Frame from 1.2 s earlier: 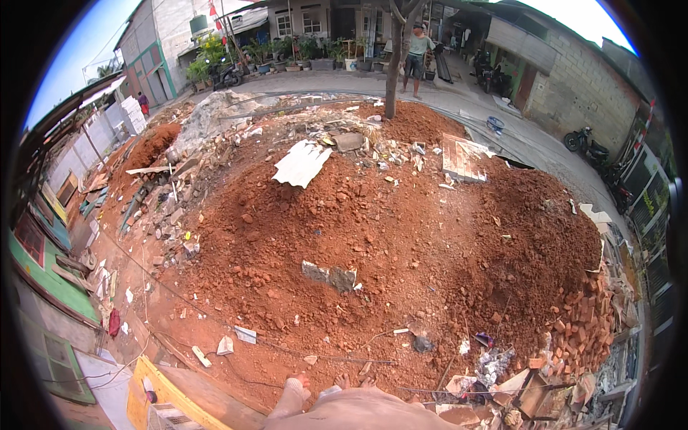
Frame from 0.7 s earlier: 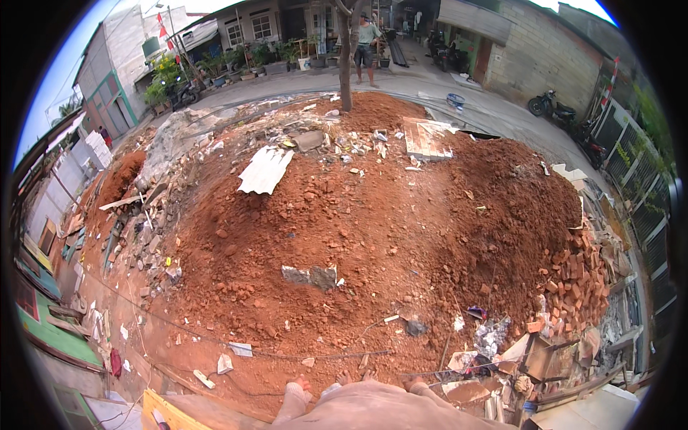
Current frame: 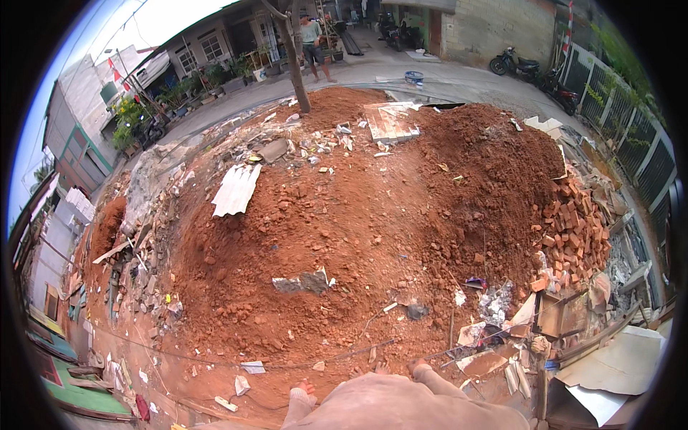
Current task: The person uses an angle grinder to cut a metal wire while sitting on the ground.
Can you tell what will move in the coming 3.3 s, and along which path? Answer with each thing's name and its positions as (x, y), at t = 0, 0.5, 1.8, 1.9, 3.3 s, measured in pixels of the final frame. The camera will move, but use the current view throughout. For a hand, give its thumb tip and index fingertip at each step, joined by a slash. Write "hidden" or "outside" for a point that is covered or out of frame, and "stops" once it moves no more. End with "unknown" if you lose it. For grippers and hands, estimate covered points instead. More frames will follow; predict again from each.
left hand: (305, 377)/(307, 381) (313, 379)/(314, 382) (307, 407)/(312, 409) (305, 407)/(310, 409) (274, 363)/(278, 367)
right hand: (408, 363)/(412, 370) (412, 361)/(416, 366) (390, 347)/(395, 345) (391, 349)/(398, 346) (351, 271)/(358, 271)

